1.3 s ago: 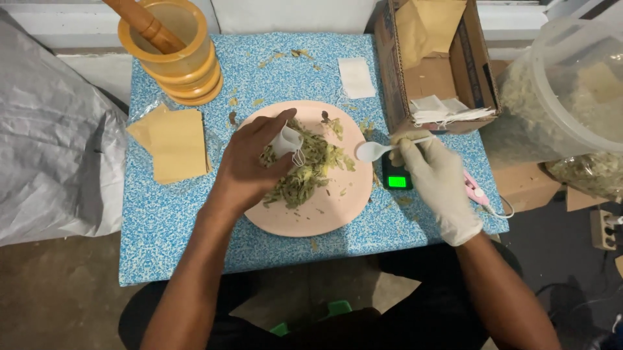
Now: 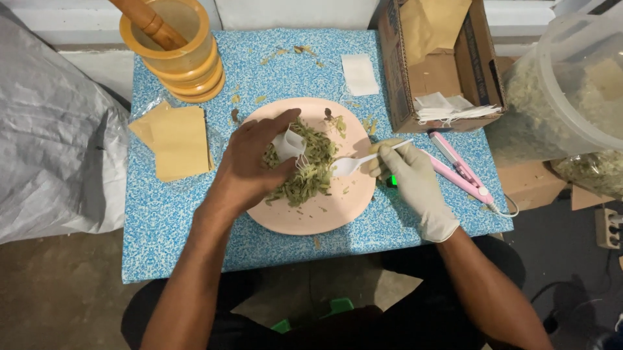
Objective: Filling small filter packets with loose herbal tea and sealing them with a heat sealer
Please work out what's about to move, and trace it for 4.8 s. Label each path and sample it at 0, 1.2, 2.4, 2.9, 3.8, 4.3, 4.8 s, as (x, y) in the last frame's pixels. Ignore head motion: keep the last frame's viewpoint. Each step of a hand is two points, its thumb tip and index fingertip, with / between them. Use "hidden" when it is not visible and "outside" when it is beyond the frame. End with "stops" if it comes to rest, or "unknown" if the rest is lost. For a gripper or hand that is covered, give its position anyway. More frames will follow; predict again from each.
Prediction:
white plastic spoon: (362, 160) (354, 165) (345, 169) (354, 158) (355, 136) (348, 141) (352, 137)
white drawstring filter packet: (289, 146) (287, 147) (287, 149) (288, 151) (296, 157) stops
left hand: (292, 163)/(294, 112) (292, 166)/(292, 107) (295, 169)/(296, 117) (295, 169)/(298, 118) (303, 169)/(306, 119) (309, 168)/(308, 121) (307, 165)/(306, 115)
right hand: (381, 148)/(372, 150) (372, 155)/(361, 158) (360, 161)/(348, 164) (374, 149)/(360, 151) (378, 128)/(366, 127) (359, 139)/(345, 133) (368, 137)/(355, 130)

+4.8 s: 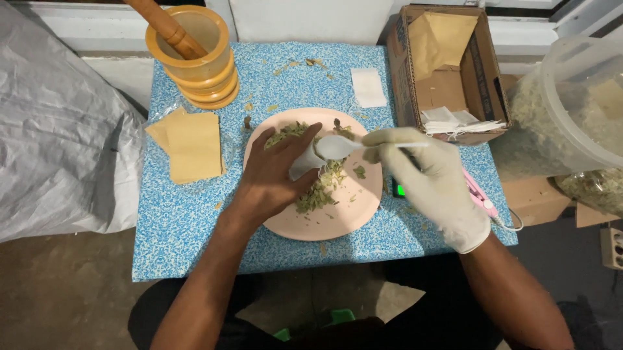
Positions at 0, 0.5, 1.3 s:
white plastic spoon: (362, 146) (381, 145) (354, 170)
white drawstring filter packet: (307, 160) (289, 151) (291, 153)
left hand: (317, 171)/(318, 124) (300, 162)/(300, 114) (301, 165)/(301, 115)
right hand: (378, 146)/(365, 139) (402, 140)/(391, 138) (369, 158)/(359, 167)

